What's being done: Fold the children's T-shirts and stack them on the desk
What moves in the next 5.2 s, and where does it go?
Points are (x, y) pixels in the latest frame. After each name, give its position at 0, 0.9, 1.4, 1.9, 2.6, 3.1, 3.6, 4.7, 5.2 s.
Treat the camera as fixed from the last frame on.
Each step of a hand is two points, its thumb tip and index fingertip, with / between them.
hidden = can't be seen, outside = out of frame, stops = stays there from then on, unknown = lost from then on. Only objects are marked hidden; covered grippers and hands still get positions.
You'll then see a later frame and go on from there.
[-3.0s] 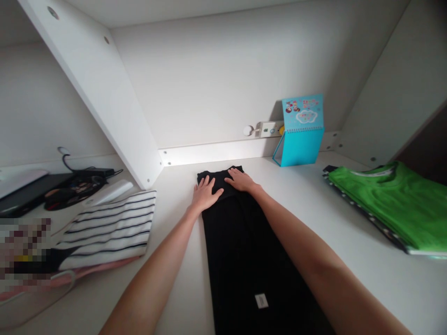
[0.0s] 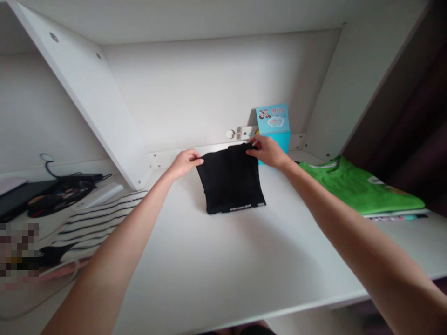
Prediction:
black T-shirt with white lettering: (231, 180) (241, 213) (239, 219) (241, 215) (243, 210) (245, 213) (250, 222) (348, 168) (357, 181)
left hand: (204, 161)/(201, 160) (222, 223)/(226, 217) (223, 207)/(219, 192) (211, 190)/(210, 190) (212, 185)/(213, 181) (234, 209)/(228, 193) (231, 247)/(226, 221) (316, 174)/(309, 150) (340, 194)/(318, 173)
right hand: (248, 152)/(248, 145) (265, 221)/(267, 224) (249, 221)/(251, 200) (256, 184)/(259, 184) (264, 180)/(263, 175) (238, 198)/(238, 185) (267, 206)/(272, 198) (362, 156)/(349, 149) unknown

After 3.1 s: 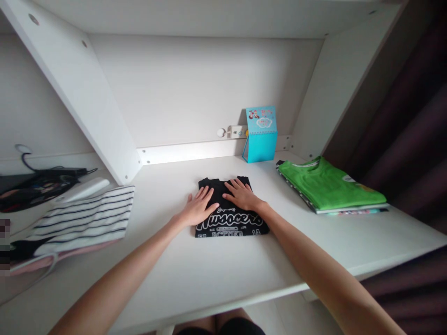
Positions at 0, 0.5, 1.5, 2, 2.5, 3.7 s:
black T-shirt with white lettering: (228, 207) (232, 215) (319, 166) (328, 179) hidden (329, 183)
white T-shirt with black stripes: (84, 221) (84, 221) (84, 221) (84, 221) (84, 221) (233, 195)
left hand: (219, 204)/(214, 189) (213, 239)/(210, 215) (294, 171)/(289, 149) (316, 191)/(298, 171) (199, 186)/(200, 181) (192, 207)/(189, 214)
right hand: (224, 194)/(225, 182) (250, 202)/(256, 195) (334, 156)/(324, 150) unknown

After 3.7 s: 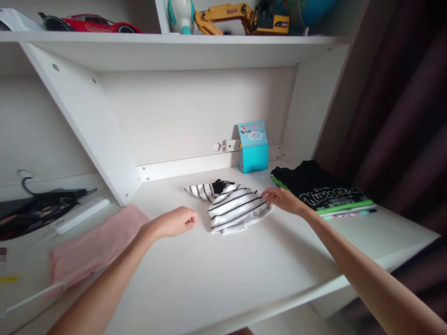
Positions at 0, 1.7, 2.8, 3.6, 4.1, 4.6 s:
white T-shirt with black stripes: (233, 206) (232, 209) hidden (221, 231) stops
left hand: (195, 220)/(192, 227) (186, 217)/(189, 214) unknown

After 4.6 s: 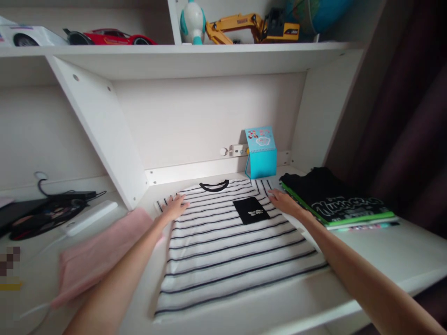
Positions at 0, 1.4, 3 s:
white T-shirt with black stripes: (229, 240) (219, 237) (205, 142)
left hand: (190, 204)/(187, 197) (263, 229)/(265, 228) unknown
right hand: (274, 198)/(271, 195) (258, 241)/(262, 214) (294, 84)/(287, 86)

